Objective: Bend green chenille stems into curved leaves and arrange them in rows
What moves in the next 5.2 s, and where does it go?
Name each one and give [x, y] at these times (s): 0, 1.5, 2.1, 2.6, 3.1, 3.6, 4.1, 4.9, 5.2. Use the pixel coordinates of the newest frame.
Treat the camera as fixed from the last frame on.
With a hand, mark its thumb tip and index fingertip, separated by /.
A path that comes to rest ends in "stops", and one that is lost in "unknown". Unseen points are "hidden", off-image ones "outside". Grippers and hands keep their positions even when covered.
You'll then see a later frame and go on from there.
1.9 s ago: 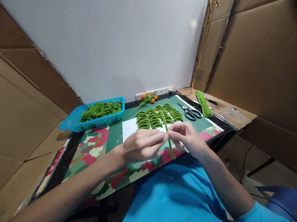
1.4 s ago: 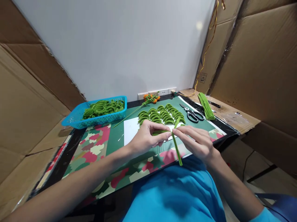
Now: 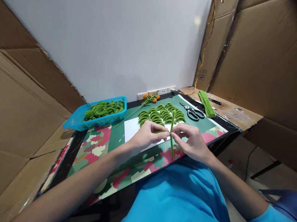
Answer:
green chenille stem leaf: [171, 134] [179, 126] [168, 133] [168, 134] [172, 137] [167, 135] [168, 136] stops
left hand: [173, 135]/[170, 139] [167, 125]/[163, 128] [166, 124]/[163, 126] [172, 131]/[168, 133] [175, 136]/[174, 138] [172, 132]/[170, 137] [172, 133]/[168, 142] [172, 135]/[171, 136] [171, 133]/[169, 134]
right hand: [172, 134]/[172, 139] [179, 127]/[179, 126] [167, 135]/[168, 138] [168, 135]/[168, 138] [176, 131]/[180, 130] [174, 133]/[170, 132] [173, 133]/[170, 130] [172, 136]/[167, 133] [171, 134]/[167, 129]

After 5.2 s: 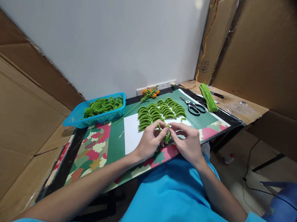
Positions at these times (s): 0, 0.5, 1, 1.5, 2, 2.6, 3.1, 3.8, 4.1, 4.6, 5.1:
green chenille stem leaf: [167, 134] [168, 135] [166, 133] [168, 135] [165, 128] [163, 130] [166, 131] [165, 128] [166, 129] [162, 127] [162, 126]
left hand: [170, 129]/[168, 130] [172, 131]/[170, 131] [170, 129]/[168, 129] [173, 132]/[171, 132] [172, 130]/[169, 129] [173, 131]/[167, 134] [173, 134]/[174, 136] [170, 130]/[169, 132] [172, 130]/[171, 133] [169, 125]/[167, 129] [168, 125]/[164, 128]
right hand: [170, 130]/[166, 125] [171, 132]/[170, 130] [170, 131]/[167, 129] [171, 129]/[170, 131] [172, 128]/[170, 126] [173, 129]/[168, 128] [176, 128]/[166, 124] [173, 129]/[170, 130] [174, 129]/[172, 131] [171, 128]/[168, 129] [170, 128]/[168, 128]

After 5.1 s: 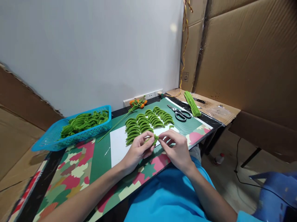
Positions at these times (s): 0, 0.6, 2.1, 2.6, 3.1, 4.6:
green chenille stem leaf: [151, 139] [154, 145] [154, 140] [152, 141] [151, 142] [149, 146]
left hand: [157, 137]/[154, 140] [156, 141]/[155, 145] [159, 140]/[159, 145] [159, 140]/[158, 144] [159, 141]/[157, 145] [157, 148]/[152, 152]
right hand: [160, 139]/[157, 140] [161, 142]/[161, 147] [162, 140]/[161, 143] [160, 141]/[160, 143] [161, 141]/[159, 142] [161, 146]/[158, 149]

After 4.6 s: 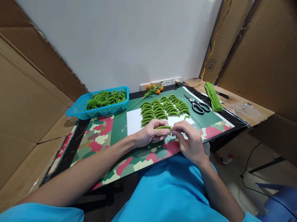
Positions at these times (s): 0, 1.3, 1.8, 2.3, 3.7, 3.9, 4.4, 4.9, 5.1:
green chenille stem leaf: [164, 128] [169, 128] [168, 127] [166, 127] [169, 131] [169, 135] [170, 132] stops
left hand: [172, 131]/[165, 134] [176, 131]/[170, 135] [175, 129]/[173, 132] [176, 127]/[173, 129] [174, 129]/[171, 133] [173, 132]/[170, 136] [175, 126]/[173, 134] [175, 128]/[174, 131] [176, 129]/[173, 132]
right hand: [175, 130]/[172, 133] [180, 130]/[177, 125] [177, 132]/[175, 124] [175, 132]/[173, 122] [178, 130]/[171, 129] [175, 132]/[170, 132] [180, 129]/[173, 130] [182, 125]/[178, 125] [180, 125]/[177, 124]

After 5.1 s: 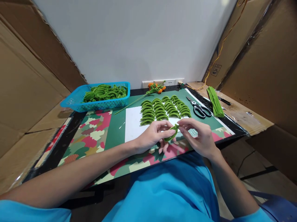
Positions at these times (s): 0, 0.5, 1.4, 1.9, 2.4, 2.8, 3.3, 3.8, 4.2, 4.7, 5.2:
green chenille stem leaf: [173, 133] [172, 132] [171, 131] [172, 132] [171, 131] [171, 129] [171, 128] [171, 128] [169, 130] [168, 128] [166, 128]
left hand: [178, 132]/[174, 134] [177, 130]/[174, 132] [181, 134]/[176, 138] [181, 135]/[178, 137] [181, 135]/[176, 138] [180, 134]/[175, 137] [181, 134]/[174, 138] [181, 134]/[174, 138] [180, 137]/[174, 141] [177, 128]/[172, 133] [177, 127]/[171, 133]
right hand: [182, 128]/[179, 126] [180, 129]/[178, 130] [182, 131]/[181, 135] [181, 130]/[182, 135] [181, 131]/[179, 126] [179, 130]/[176, 129] [181, 130]/[175, 129] [181, 129]/[174, 126] [181, 130]/[175, 130] [178, 129]/[174, 129] [175, 130]/[174, 133]

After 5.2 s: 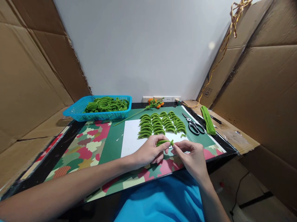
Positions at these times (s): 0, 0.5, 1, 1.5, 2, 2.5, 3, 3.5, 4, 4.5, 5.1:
green chenille stem leaf: [165, 142] [165, 143] [164, 144] [165, 146] [164, 146] [164, 145] [162, 144] [168, 138] [163, 135] [163, 141] [163, 146]
left hand: [175, 142]/[169, 148] [175, 144]/[171, 149] [174, 146]/[169, 150] [175, 149]/[171, 152] [174, 147]/[169, 151] [174, 148]/[170, 151] [171, 147]/[169, 151] [170, 141]/[174, 141] [175, 136]/[171, 140] [176, 143]/[172, 148] [174, 148]/[173, 151]
right hand: [173, 145]/[172, 148] [173, 146]/[173, 149] [174, 150]/[170, 146] [176, 150]/[174, 153] [174, 148]/[173, 152] [172, 146]/[170, 152] [173, 141]/[177, 155] [177, 143]/[174, 145] [175, 142]/[173, 137] [175, 144]/[172, 148] [174, 145]/[173, 155]

